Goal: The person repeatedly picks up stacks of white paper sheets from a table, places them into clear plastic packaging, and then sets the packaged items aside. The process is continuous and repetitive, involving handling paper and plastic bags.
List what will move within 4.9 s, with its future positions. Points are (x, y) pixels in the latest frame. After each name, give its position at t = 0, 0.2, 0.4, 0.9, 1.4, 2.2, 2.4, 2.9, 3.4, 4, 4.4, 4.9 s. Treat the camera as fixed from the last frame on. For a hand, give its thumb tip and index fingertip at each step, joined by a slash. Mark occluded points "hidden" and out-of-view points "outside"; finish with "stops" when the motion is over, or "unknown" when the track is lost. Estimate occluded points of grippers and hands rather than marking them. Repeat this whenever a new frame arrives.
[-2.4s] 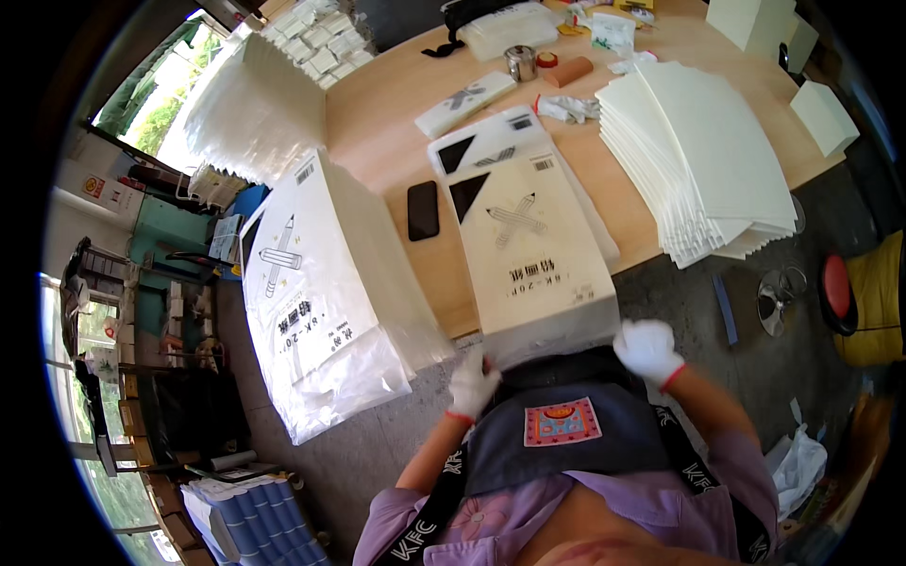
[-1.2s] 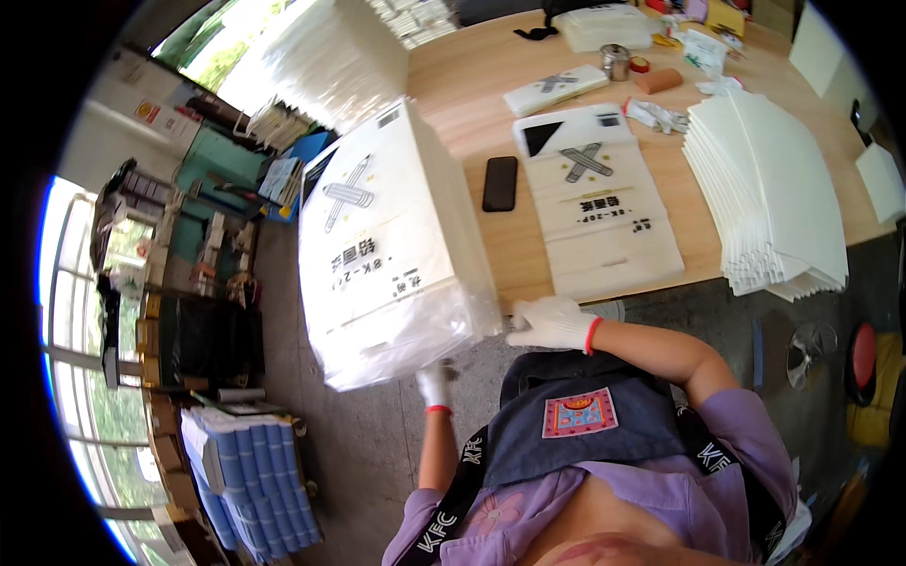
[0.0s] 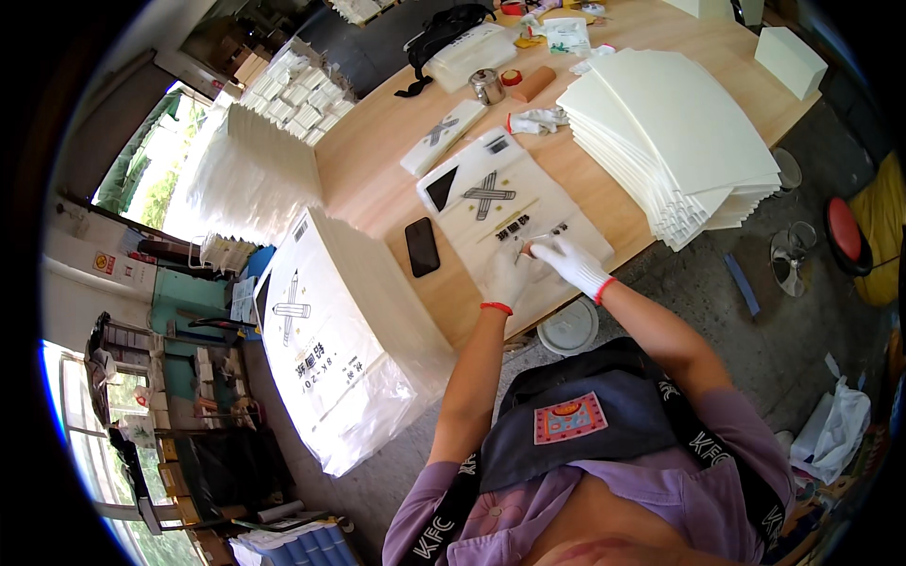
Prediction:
clear printed plastic bag: (505, 219) (511, 223) (509, 226) (529, 218) (544, 213) (517, 256) (486, 248) (496, 216) (523, 228) (530, 223) (534, 259) (547, 297)
stack of white paper sheets: (687, 120) (687, 120) (687, 120) (687, 120) (682, 131) (595, 213) (583, 266) (565, 269) (554, 257) (554, 249) (547, 280) (549, 296)
left hand: (523, 248)/(525, 251) (493, 216)/(490, 216) (514, 225)/(516, 222) (563, 246)/(564, 241) (621, 201)/(630, 195) (517, 227)/(512, 199) (535, 267)/(532, 226) (524, 308)/(523, 287) (600, 284)/(609, 268) (597, 278)/(612, 265) (554, 329)/(554, 325) (520, 391)/(511, 395)
right hand: (541, 249)/(546, 258) (568, 252)/(574, 256) (577, 256)/(584, 277) (589, 256)/(593, 247) (675, 220)/(675, 208) (657, 286)/(666, 274) (639, 307)/(652, 295) (604, 271)/(589, 272) (586, 268)/(580, 273) (568, 260)/(563, 246) (615, 287)/(622, 277) (631, 355)/(643, 357)

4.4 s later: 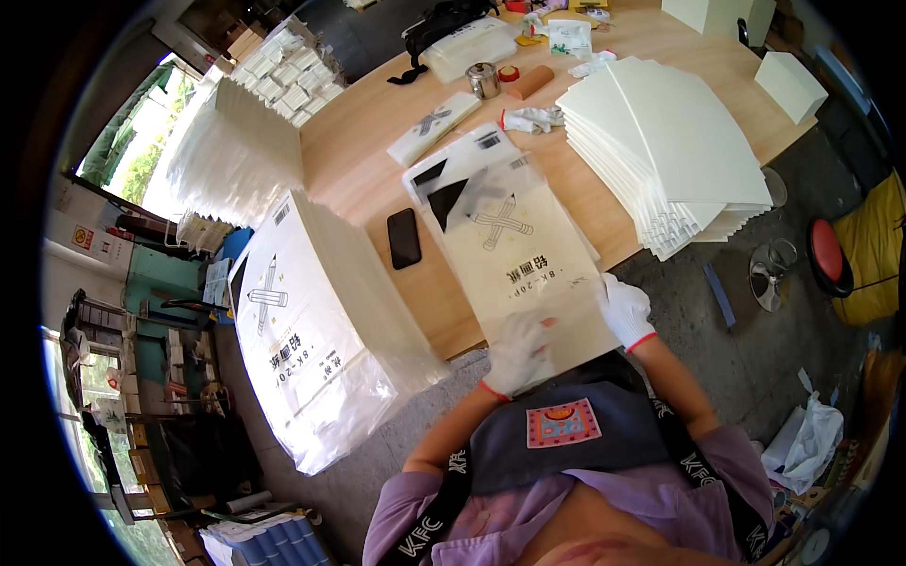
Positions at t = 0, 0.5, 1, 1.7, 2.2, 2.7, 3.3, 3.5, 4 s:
clear printed plastic bag: (518, 258) (529, 298) (515, 273) (322, 297) (288, 315) stops
stack of white paper sheets: (529, 280) (531, 296) (514, 262) (320, 291) (288, 312) stops
clear printed plastic bag: hidden (478, 177) (478, 177) (478, 177) (478, 177) (496, 220) (502, 220) (515, 225) (549, 236)
left hand: (535, 330)/(535, 326) (497, 391)/(488, 395) (482, 376)/(480, 379) (283, 445)/(279, 432) (417, 402)/(419, 398) (529, 276)/(522, 274) (518, 259)/(519, 258) (497, 220)/(498, 213) (594, 285)/(619, 267)
right hand: (598, 291)/(605, 281) (611, 360)/(622, 362) (603, 312)/(600, 321) (426, 291)/(422, 299) (445, 372)/(461, 341) (568, 345)/(578, 345) (537, 268)/(541, 277) (556, 253)/(562, 258) (529, 260)/(527, 259)

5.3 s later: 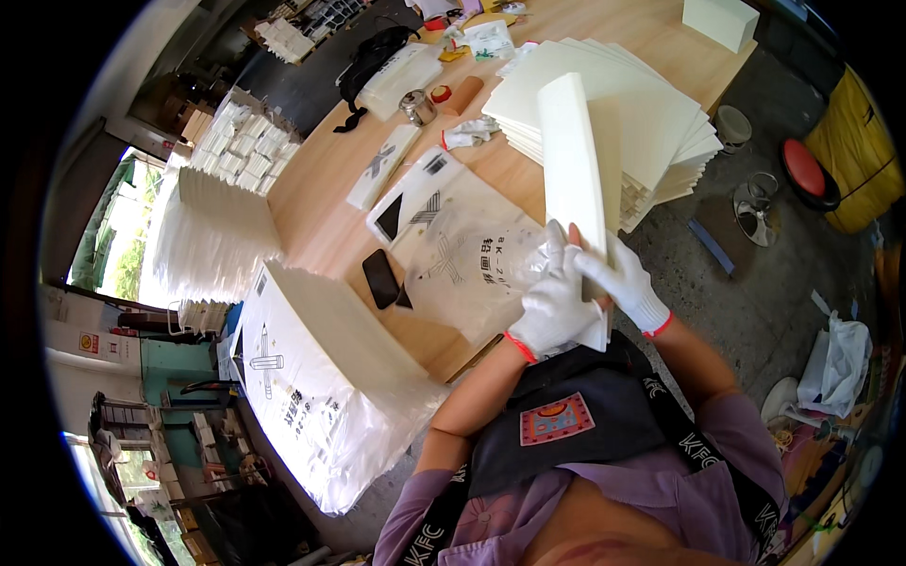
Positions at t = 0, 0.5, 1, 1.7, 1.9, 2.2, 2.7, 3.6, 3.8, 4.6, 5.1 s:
clear printed plastic bag: (470, 262) (421, 281) (449, 247) (466, 266) (493, 303) (491, 293) (490, 282) (284, 372) stops
stack of white paper sheets: (580, 198) (533, 278) (500, 265) (500, 298) (502, 307) (493, 289) (488, 273) (284, 369) stops
clear printed plastic bag: hidden hidden hidden hidden (389, 223) (389, 223) (389, 223) (389, 223) (389, 223) (433, 250) (432, 252)
left hand: (600, 297)/(572, 235) (489, 279)/(471, 240) (546, 273)/(555, 242) (468, 356)/(460, 359) (496, 408)/(490, 414) (490, 376)/(485, 382) (483, 360)/(485, 364) (406, 442)/(408, 432) (504, 361)/(501, 361) (489, 271)/(490, 271) (483, 235)/(482, 228)
right hand: (581, 258)/(583, 230) (593, 301)/(602, 291) (512, 291)/(500, 279) (562, 285)/(571, 280) (609, 342)/(618, 339) (592, 333)/(600, 331) (575, 292)/(571, 291) (433, 384)/(450, 389) (531, 353)/(542, 355) (511, 275)/(522, 277) (531, 254)/(533, 260)

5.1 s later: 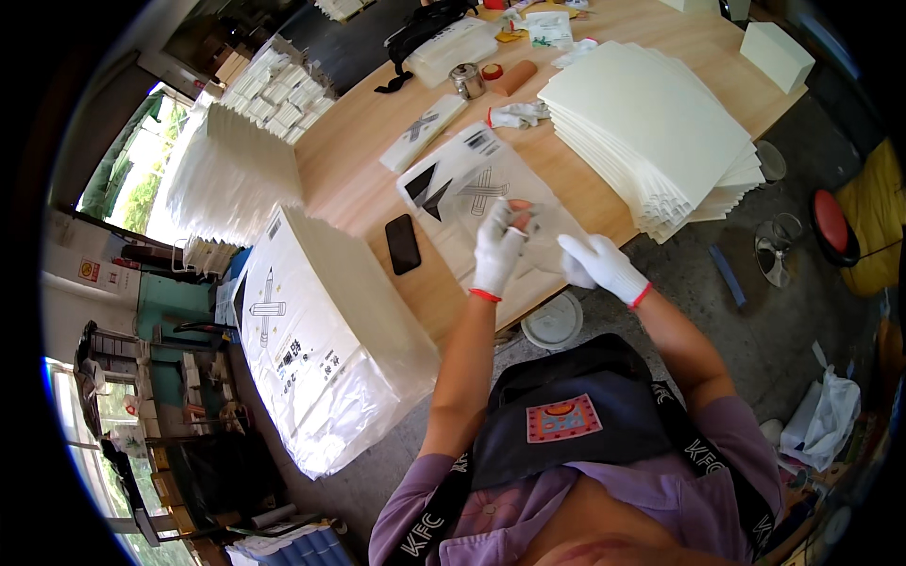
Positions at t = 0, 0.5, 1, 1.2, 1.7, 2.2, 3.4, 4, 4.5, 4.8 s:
clear printed plastic bag: (498, 215) (532, 207) (549, 210) (538, 214) (525, 238) (459, 255) (499, 247) (513, 266) (489, 269) (293, 302)
stack of white paper sheets: (651, 120) (651, 120) (668, 114) (652, 168) (625, 202) (593, 287) (529, 288) (514, 257) (489, 261) (291, 295)
left hand: (524, 215)/(524, 208) (585, 250)/(587, 244) (616, 218)/(616, 207) (596, 201)/(610, 200) (627, 299)/(616, 236) (567, 306)/(565, 261) (489, 329)/(479, 336) (502, 381)/(496, 380) (502, 340)/(494, 339) (269, 461)/(248, 444)
right hand: (567, 244)/(566, 251) (586, 275)/(588, 268) (704, 199)/(703, 185) (645, 282)/(650, 262) (631, 245)/(631, 234) (598, 289)/(610, 284) (599, 284)/(606, 279) (628, 331)/(635, 331) (564, 311)/(547, 308) (413, 299)/(407, 305)

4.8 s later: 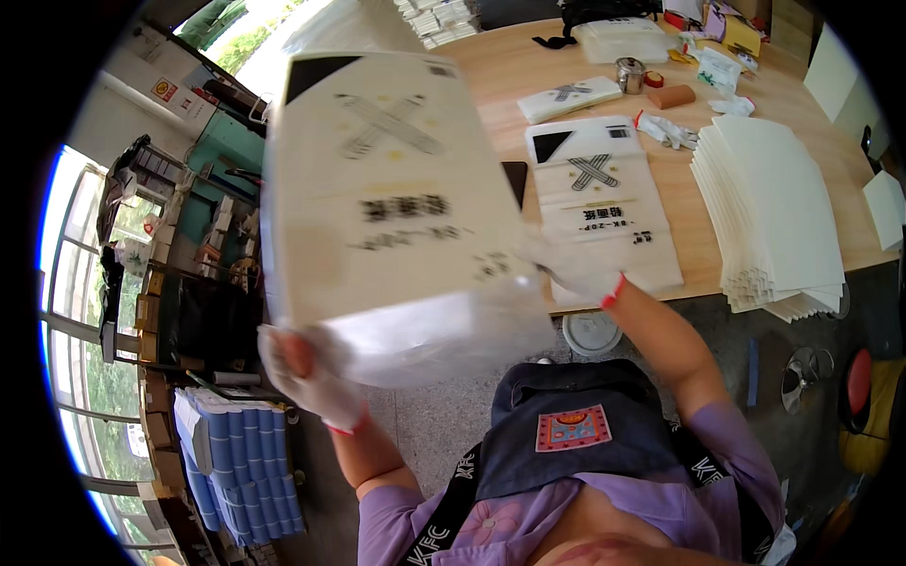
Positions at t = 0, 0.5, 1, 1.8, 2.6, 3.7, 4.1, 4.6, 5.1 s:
clear printed plastic bag: (396, 191) (373, 205) stops
stack of white paper sheets: (396, 184) (373, 203) stops
clear printed plastic bag: (602, 202) (602, 202) (611, 206) (625, 211) (657, 233) (654, 247) (652, 245) (594, 232) (600, 244)
stack of white paper sheets: (786, 201) (786, 201) (786, 201) (786, 201) (786, 201) (728, 264) (718, 253) (643, 241) (690, 219)
left hand: (293, 341)/(277, 314) (428, 351)/(438, 350) (618, 273)/(612, 268) (597, 193)/(602, 183) (665, 276)/(671, 267) (682, 312)/(686, 259) (680, 337)/(696, 273) (621, 292)/(625, 287) (627, 248)/(635, 244)
right hand: (515, 245)/(501, 248) (486, 345)/(511, 329) (623, 356)/(627, 361) (647, 274)/(652, 278) (734, 291)/(745, 282) (711, 307)/(727, 286) (698, 296)/(702, 302) (670, 308)/(689, 281) (744, 336)/(736, 305)

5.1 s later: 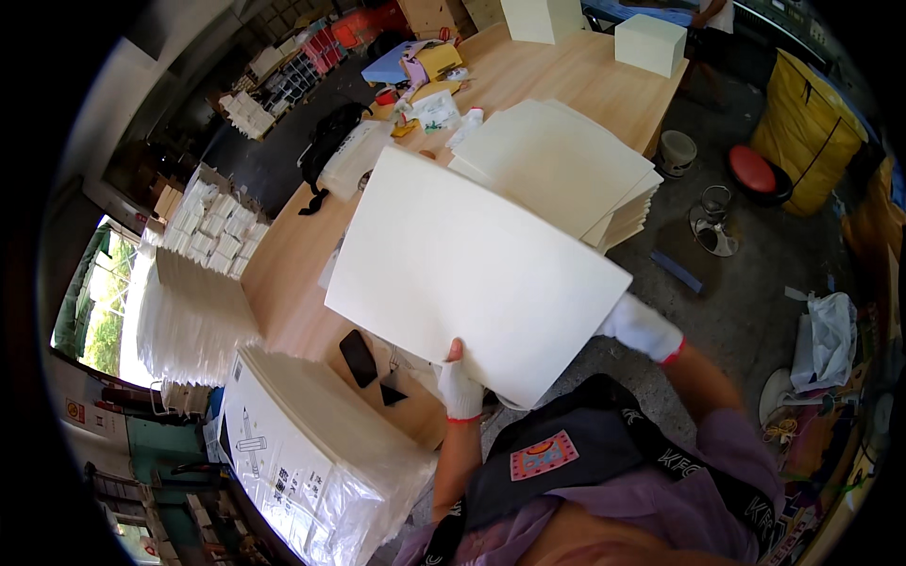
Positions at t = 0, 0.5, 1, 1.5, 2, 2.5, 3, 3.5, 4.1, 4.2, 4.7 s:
clear printed plastic bag: (411, 371) (415, 325) (418, 331) (424, 333) (424, 326) (434, 324) (438, 339) (390, 346) (416, 299) (420, 303) (439, 329)
stack of white paper sheets: (474, 272) (551, 159) (649, 75) (621, 122) stops
stack of white paper sheets: (555, 163) (555, 163) (555, 163) (555, 163) (552, 167) (547, 265) (526, 270) (453, 319) (452, 318) (455, 320) (473, 355)
left hand: (453, 338)/(459, 325) (451, 306)/(436, 284) (465, 352)/(457, 341) (477, 350)/(470, 339) (502, 310)/(500, 296) (501, 298)/(510, 288) (561, 345)/(524, 295) (373, 344)/(362, 318) (505, 333)/(503, 321) (519, 327)/(519, 315) (463, 422)/(456, 420)
right hand: (591, 305)/(569, 286) (648, 187)/(634, 172) (700, 120)/(694, 115) (670, 145)/(669, 145) (572, 244)/(573, 225) (568, 306)/(568, 282) (539, 310)/(539, 293) (545, 332)/(552, 314) (475, 334)/(452, 312) (480, 339)/(462, 319) (522, 324)/(524, 307)

